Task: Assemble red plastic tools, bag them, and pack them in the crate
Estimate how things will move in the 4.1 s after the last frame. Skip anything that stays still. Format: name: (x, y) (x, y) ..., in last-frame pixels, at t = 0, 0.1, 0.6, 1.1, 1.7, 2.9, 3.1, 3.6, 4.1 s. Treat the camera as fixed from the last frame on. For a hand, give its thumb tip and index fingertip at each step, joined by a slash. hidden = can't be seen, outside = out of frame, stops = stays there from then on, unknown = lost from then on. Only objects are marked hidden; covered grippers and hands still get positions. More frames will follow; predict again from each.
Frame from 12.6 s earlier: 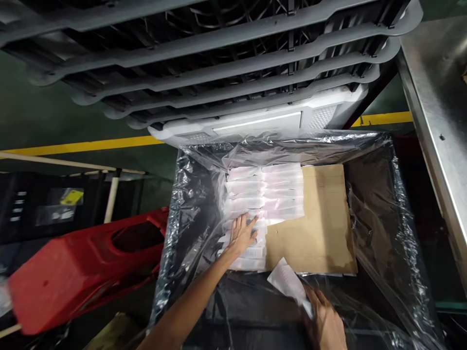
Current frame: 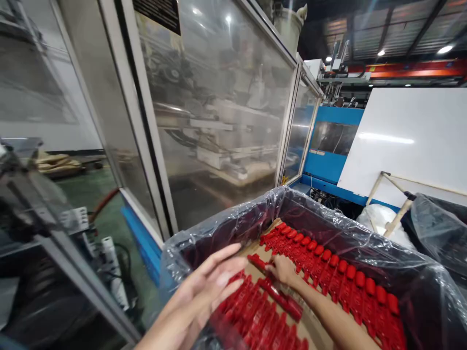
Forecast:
red plastic tool shell: (259, 263) (267, 255) (277, 233) (273, 240) (271, 241) (267, 244) (273, 247) (259, 232) (265, 239)
red plastic tool shell: (281, 298) (281, 298) (281, 298) (292, 270) (301, 240) (315, 237) (335, 246) (302, 228) (306, 236)
red plastic tool shell: hidden hidden hidden hidden hidden (302, 251) (301, 243) (288, 239) (293, 248)
left hand: (226, 270)/(233, 251) (254, 246)/(247, 237) (295, 237)/(291, 232) (296, 251)/(284, 255) (293, 253)/(293, 248) (284, 247)/(286, 236) (289, 266)/(296, 248) (281, 236)/(278, 226) (289, 243)/(285, 233)
right hand: (263, 267)/(267, 264) (265, 256)/(267, 262) (279, 267)/(279, 273) (288, 266)/(282, 264) (293, 245)/(283, 239) (309, 244)/(298, 240) (305, 240)/(295, 237) (328, 339)/(334, 329) (331, 295)/(336, 297)

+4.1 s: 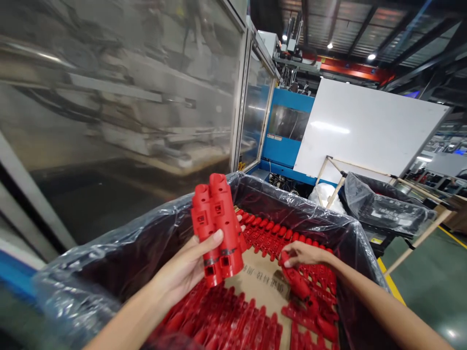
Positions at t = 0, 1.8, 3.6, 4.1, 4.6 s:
red plastic tool shell: (225, 225) (251, 232) hidden hidden hidden
right hand: (282, 267)/(286, 267) (282, 294)/(286, 287) unknown

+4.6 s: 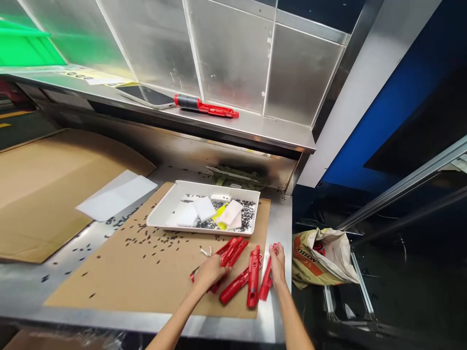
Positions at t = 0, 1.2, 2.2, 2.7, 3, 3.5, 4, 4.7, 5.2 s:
red plastic tool shell: (268, 275) (246, 267) stops
red tool with black grip: (208, 264) (152, 285) (75, 300) (82, 296) (129, 298) (115, 269) (105, 266) (122, 272) (118, 263)
left hand: (230, 267)/(225, 267) (143, 285)/(174, 285) unknown
right hand: (272, 247)/(275, 243) (227, 270)/(229, 264) (143, 292)/(154, 286) (154, 283)/(160, 283) (159, 279)/(157, 278) (189, 267)/(182, 284) (158, 284)/(156, 272) (129, 312)/(127, 294) (144, 301)/(155, 278)

